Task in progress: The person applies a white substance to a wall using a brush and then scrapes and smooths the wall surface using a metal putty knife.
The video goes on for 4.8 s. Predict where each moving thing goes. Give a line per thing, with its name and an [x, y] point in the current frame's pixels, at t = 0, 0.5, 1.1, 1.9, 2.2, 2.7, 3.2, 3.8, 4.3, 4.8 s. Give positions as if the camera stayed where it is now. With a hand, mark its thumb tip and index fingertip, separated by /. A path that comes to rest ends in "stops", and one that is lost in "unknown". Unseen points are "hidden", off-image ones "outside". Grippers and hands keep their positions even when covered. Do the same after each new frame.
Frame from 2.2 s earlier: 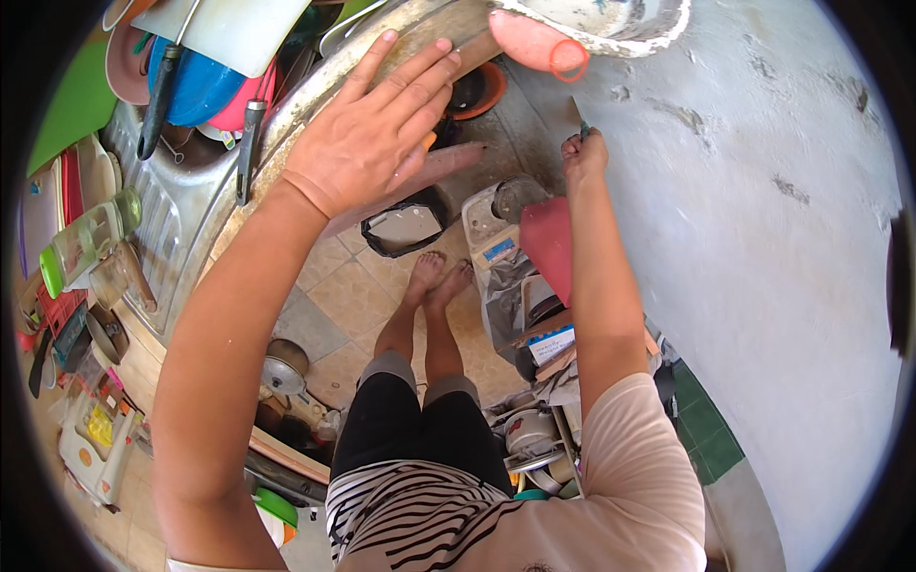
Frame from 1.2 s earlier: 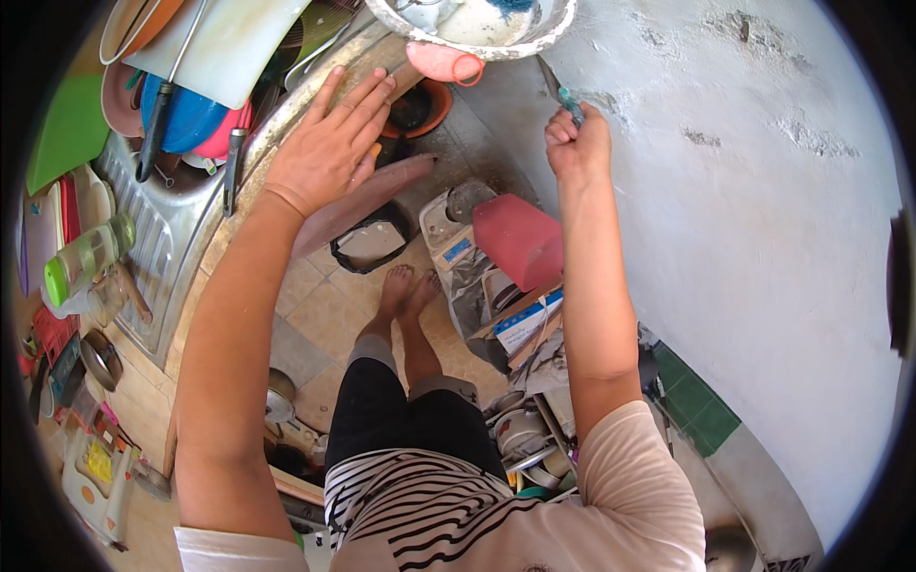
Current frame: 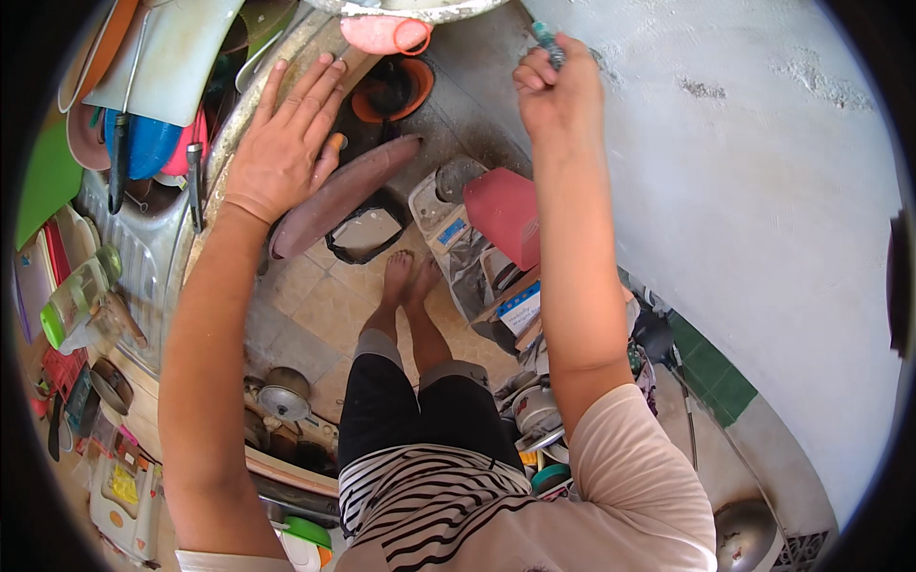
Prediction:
metal putty knife with teal handle: [541, 33] [538, 35] [557, 54] [593, 274] [580, 273] [574, 93] [650, 34] [639, 12] outside outside
left hand: [335, 135]/[342, 82] [326, 131]/[337, 78] [340, 138]/[343, 84] [425, 197]/[421, 158] [577, 318]/[576, 327] [594, 158]/[566, 134] [663, 94]/[630, 53] [666, 65]/[632, 33] [640, 31]/[605, 7] [611, 17]/outside
right hand: [554, 34]/[545, 42] [550, 34]/[540, 38] [572, 68]/[562, 76] [595, 327]/[571, 316] [582, 335]/[577, 313] [580, 370]/[573, 350] [572, 397]/[567, 387] [571, 397]/[569, 387] [557, 400]/[556, 390] [572, 392]/[572, 380]

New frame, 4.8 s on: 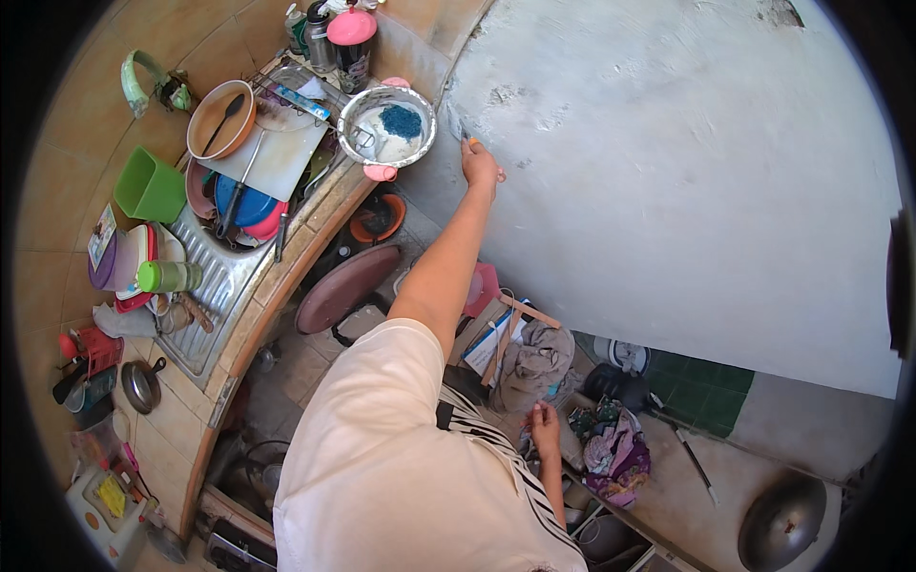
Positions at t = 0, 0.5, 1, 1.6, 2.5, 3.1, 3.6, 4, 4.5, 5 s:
metal putty knife with teal handle: [461, 129] [479, 144] [452, 148] [504, 161] [479, 142] [490, 135] [534, 111] [547, 109] [685, 68] [722, 30]
left hand: [480, 146]/[469, 140] [492, 158]/[492, 155] [464, 158]/[474, 159] [510, 176]/[503, 170] [501, 163]/[486, 155] [509, 159]/[492, 149] [545, 152]/[525, 125] [557, 149]/[539, 123] [661, 119]/[667, 72] [695, 71]/[703, 28]
right hand: [533, 407]/[534, 403] [535, 414]/[537, 411] [531, 417]/[531, 415] [529, 404]/[531, 400] [534, 398]/[536, 393] [528, 400]/[530, 394] [520, 391]/[523, 385] [514, 392]/[517, 387] stops

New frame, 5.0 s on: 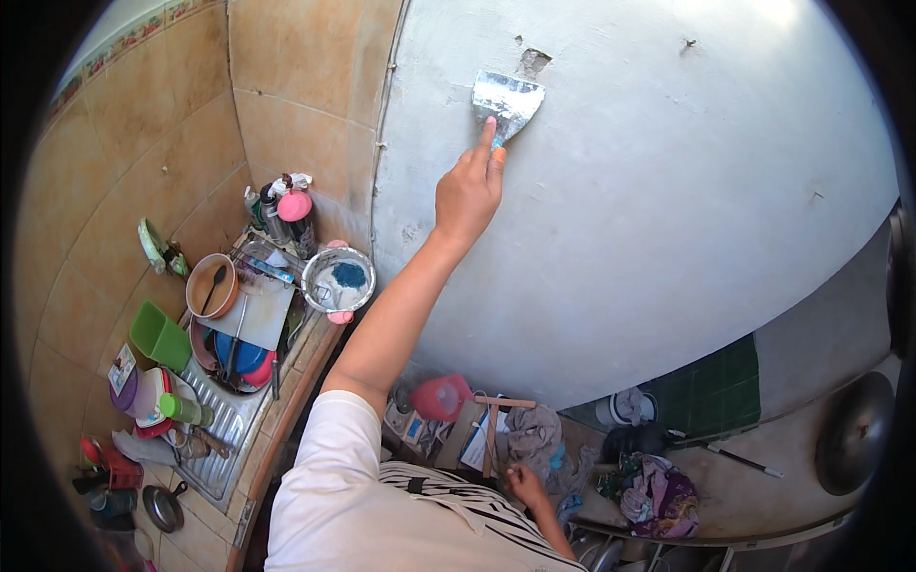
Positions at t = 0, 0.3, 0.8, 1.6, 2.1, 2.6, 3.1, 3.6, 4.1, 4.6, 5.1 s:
metal putty knife with teal handle: [504, 112] [502, 96] [527, 124] [554, 90] [498, 31] [475, 167] [533, 356] [556, 390] [551, 417] [551, 389] [528, 340]
left hand: [499, 155]/[491, 120] [500, 144]/[494, 109] [516, 166]/[512, 129] [546, 131]/[535, 96] [504, 68]/[488, 41] [481, 206]/[467, 173] [531, 376]/[533, 367] [535, 399]/[539, 406] [454, 374]/[456, 382] [419, 396]/[418, 404] [382, 424]/[381, 431]
right hand: [506, 470]/[510, 467] [504, 467]/[507, 464] [505, 464]/[509, 459] [508, 467]/[512, 462] [511, 465]/[514, 461] [507, 458]/[509, 454] [531, 406]/[526, 393] [543, 420]/[540, 418] [540, 437]/[547, 438] [551, 421]/[559, 415] [544, 362]/[552, 346]

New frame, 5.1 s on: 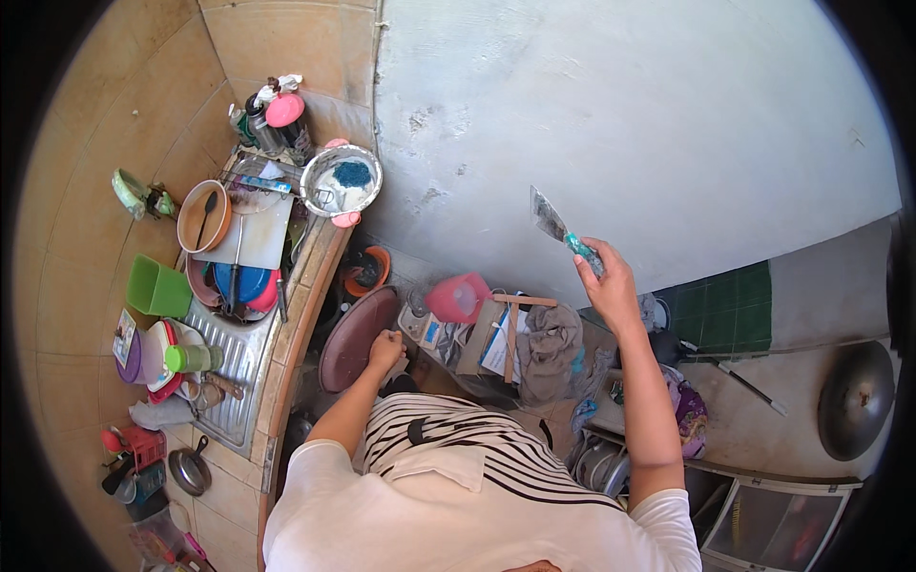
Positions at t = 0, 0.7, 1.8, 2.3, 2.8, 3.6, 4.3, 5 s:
metal putty knife with teal handle: [561, 232] [509, 130] [445, 193] [440, 194] [424, 171] [456, 185] [409, 191] [427, 200]
left hand: [399, 331]/[398, 339] [364, 366]/[366, 373] [348, 431]/[354, 435] [345, 432]/[350, 435] [347, 426]/[352, 430] [311, 379]/[308, 372] [304, 341]/[296, 339] [312, 345]/[297, 338]
right hand: [580, 256]/[587, 239] [533, 141]/[532, 128] [459, 200]/[456, 190] [458, 201]/[454, 190] [444, 180]/[440, 168] [472, 194]/[466, 183] [424, 194]/[420, 185] [444, 208]/[440, 198]

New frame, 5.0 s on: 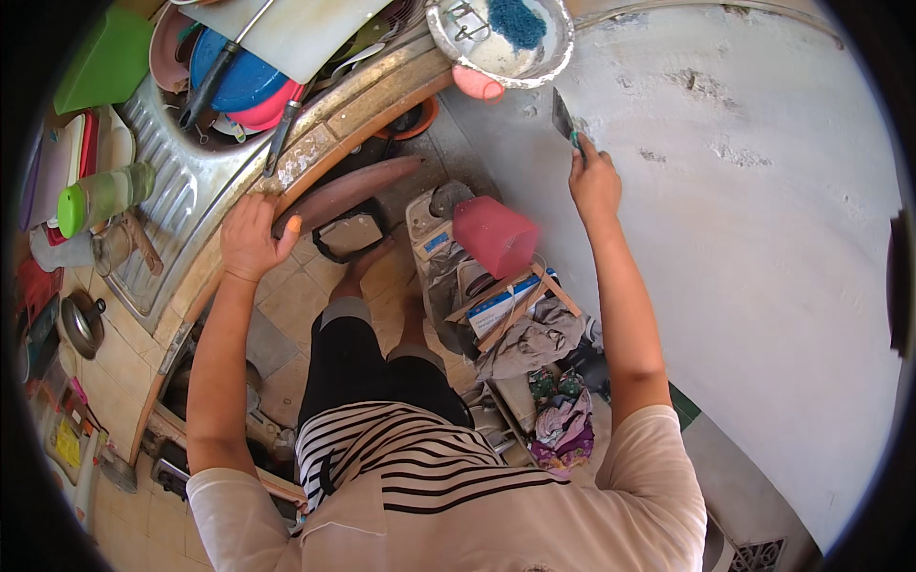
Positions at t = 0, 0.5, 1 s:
metal putty knife with teal handle: [567, 124] [625, 117] [704, 213]
right hand: [579, 153]/[582, 136] [639, 158]/[646, 139] [694, 259]/[707, 240]

